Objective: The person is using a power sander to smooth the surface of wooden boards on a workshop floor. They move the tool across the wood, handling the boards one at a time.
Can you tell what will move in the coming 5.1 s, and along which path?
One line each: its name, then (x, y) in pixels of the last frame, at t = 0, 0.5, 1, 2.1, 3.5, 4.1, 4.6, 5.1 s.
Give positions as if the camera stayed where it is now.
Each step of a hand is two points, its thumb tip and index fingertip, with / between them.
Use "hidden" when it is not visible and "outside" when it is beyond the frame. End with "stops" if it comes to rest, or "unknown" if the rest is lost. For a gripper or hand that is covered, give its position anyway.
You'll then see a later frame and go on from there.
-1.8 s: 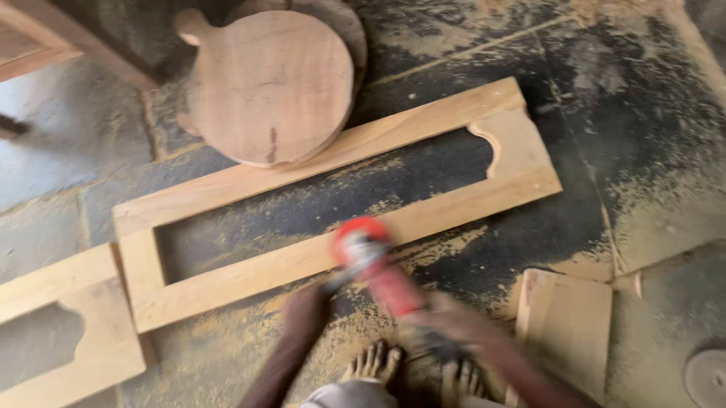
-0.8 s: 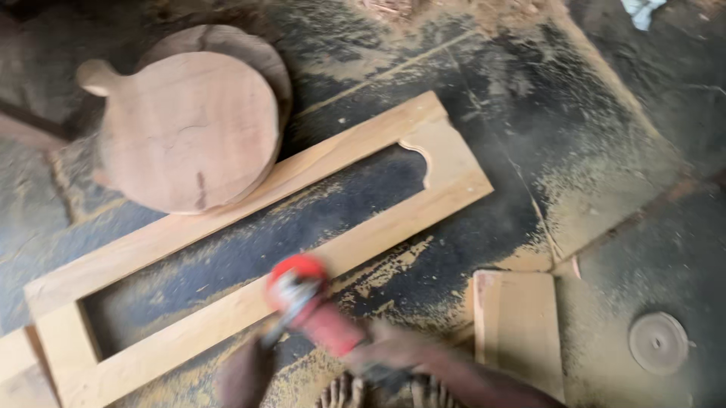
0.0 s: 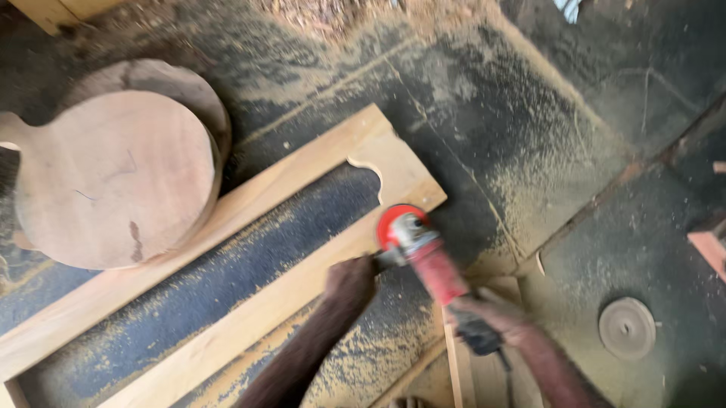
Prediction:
red angle grinder sander: (433, 270) (454, 249) (315, 362) outside (287, 364) outside (314, 368) outside
left hand: (372, 274)/(367, 274) (390, 243)/(382, 239) (269, 376)/(258, 361) outside (219, 393)/(227, 386) outside (253, 394)/(250, 396) outside
right hand: (459, 303)/(453, 308) (469, 278)/(457, 290) (347, 406)/(352, 371) outside (308, 394)/(313, 380) outside (334, 397)/(342, 386) outside

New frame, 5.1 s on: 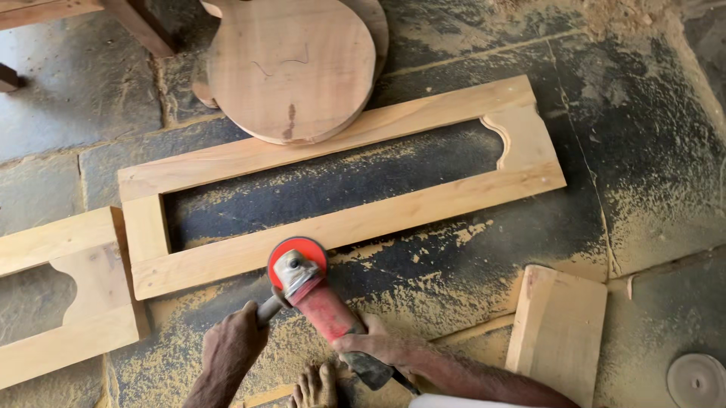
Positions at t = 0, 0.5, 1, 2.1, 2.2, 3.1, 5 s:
red angle grinder sander: (323, 309) (491, 268) (338, 294) (491, 246) (530, 233) (447, 274) (436, 299)
left hand: (265, 317)/(257, 314) (425, 258)/(412, 259) (290, 297)/(268, 296) (302, 320)/(276, 283) (304, 320)/(276, 284) (392, 266)/(376, 262) (368, 298)/(366, 309)
right hand: (342, 345)/(342, 341) (508, 302)/(494, 314) (352, 329)/(351, 326) (500, 274)/(474, 284) (532, 259)/(502, 272) (461, 305)/(454, 318) (452, 330)/(449, 333)

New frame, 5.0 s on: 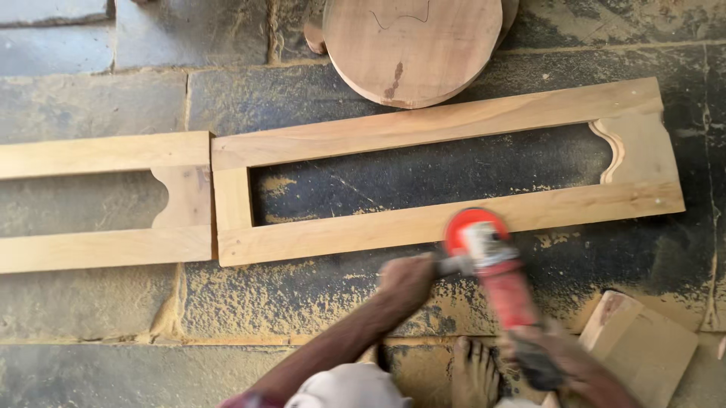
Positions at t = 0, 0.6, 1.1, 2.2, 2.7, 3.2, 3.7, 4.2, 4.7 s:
red angle grinder sander: (505, 291) (369, 297) (611, 302) (620, 271) (410, 271) (510, 262) (338, 278) (457, 265) (363, 286)
left hand: (433, 271)/(427, 281) (312, 298)/(305, 292) (540, 256)/(525, 251) (388, 266)/(373, 218) (283, 277)/(240, 251) (343, 272)/(311, 231) (274, 311)/(249, 289) (390, 254)/(373, 252) (302, 293)/(294, 278)
right hand: (516, 328)/(508, 329) (388, 331)/(382, 315) (621, 334)/(593, 339) (607, 300)/(578, 303) (423, 312)/(417, 304) (481, 297)/(476, 287) (351, 315)/(353, 304) (467, 294)/(464, 297) (380, 323)/(374, 302)

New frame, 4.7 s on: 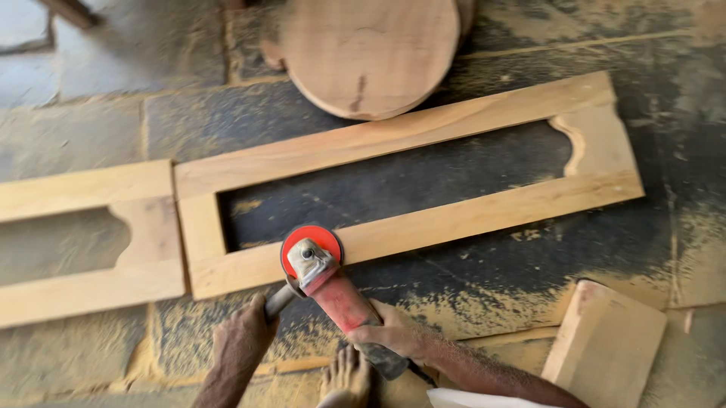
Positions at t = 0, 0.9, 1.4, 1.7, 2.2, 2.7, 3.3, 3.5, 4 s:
red angle grinder sander: (338, 299) (392, 290) (575, 247) (422, 293) (586, 253) (460, 290) (507, 264) (452, 286) (706, 217)
left hand: (277, 313)/(268, 299) (332, 284)/(318, 279) (358, 276)/(337, 231) (299, 283)/(266, 246) (285, 282)/(245, 250) (281, 289)/(229, 256) (349, 288)/(326, 242) (311, 290)/(277, 248) (450, 244)/(446, 192)
right hand: (356, 335)/(350, 314) (411, 324)/(401, 309) (560, 281)/(537, 286) (443, 337)/(433, 324) (579, 282)/(549, 290) (477, 314)/(462, 312) (513, 310)/(493, 312) (465, 329)/(449, 311) (706, 235)/(662, 241)

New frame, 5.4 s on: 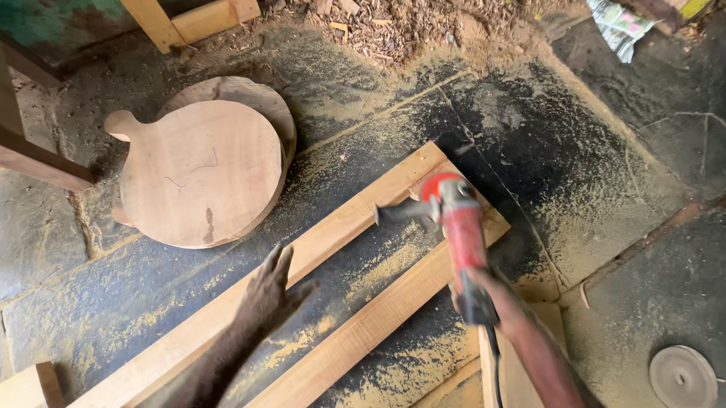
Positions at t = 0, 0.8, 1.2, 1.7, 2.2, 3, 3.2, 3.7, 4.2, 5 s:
red angle grinder sander: (464, 240) (444, 220) (409, 232) (417, 214) (471, 220) (457, 240) (455, 237) (455, 211) (457, 205) (451, 200)
left hand: (314, 288)/(286, 250) (388, 199)/(376, 198) (354, 214)/(345, 216) (359, 206)/(355, 208) (409, 208)/(404, 214) (398, 231)/(389, 233) (396, 226)/(389, 229) (402, 208)/(391, 215) (397, 204)/(388, 210) (393, 184)/(387, 190)
right hand: (469, 271)/(457, 276) (454, 238)/(446, 250) (421, 249)/(415, 262) (437, 235)/(430, 245) (488, 239)/(479, 248) (470, 262)/(467, 275) (467, 257)/(467, 267) (470, 223)/(471, 237) (467, 215)/(466, 230) (463, 214)/(457, 227)

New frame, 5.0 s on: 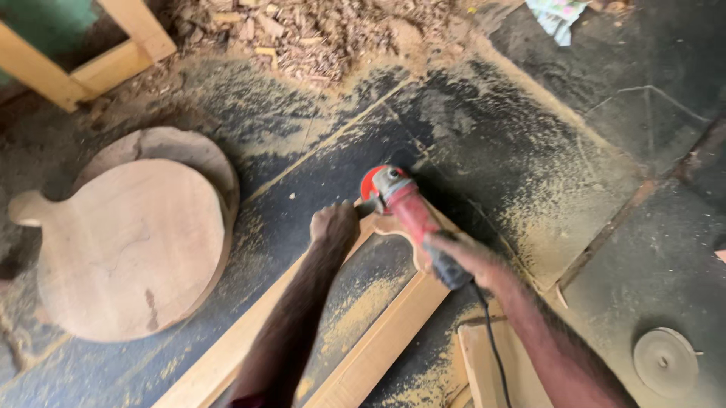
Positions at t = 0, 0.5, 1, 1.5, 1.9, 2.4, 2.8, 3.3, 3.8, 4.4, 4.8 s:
red angle grinder sander: (415, 220) (415, 236) (438, 267) (431, 262) (375, 274) (427, 259) (448, 269) (499, 301) (525, 315) (521, 319) (486, 308)
left hand: (352, 210)/(346, 217) (352, 229)/(344, 234) (371, 258)/(362, 257) (371, 256)/(359, 258) (314, 277)/(305, 282) (367, 257)/(353, 260) (383, 261)/(369, 265) (365, 244)/(349, 213) (357, 204)/(343, 203) (377, 227)/(371, 216) (303, 168)/(313, 176)
right hand: (429, 239)/(426, 249) (428, 266)/(425, 275) (454, 297)/(450, 299) (447, 284)/(445, 291) (394, 302)/(400, 297) (446, 283)/(446, 286) (466, 304)/(462, 303) (509, 355)/(496, 349) (532, 364)/(522, 353) (531, 371)/(521, 364) (498, 352)/(495, 346)

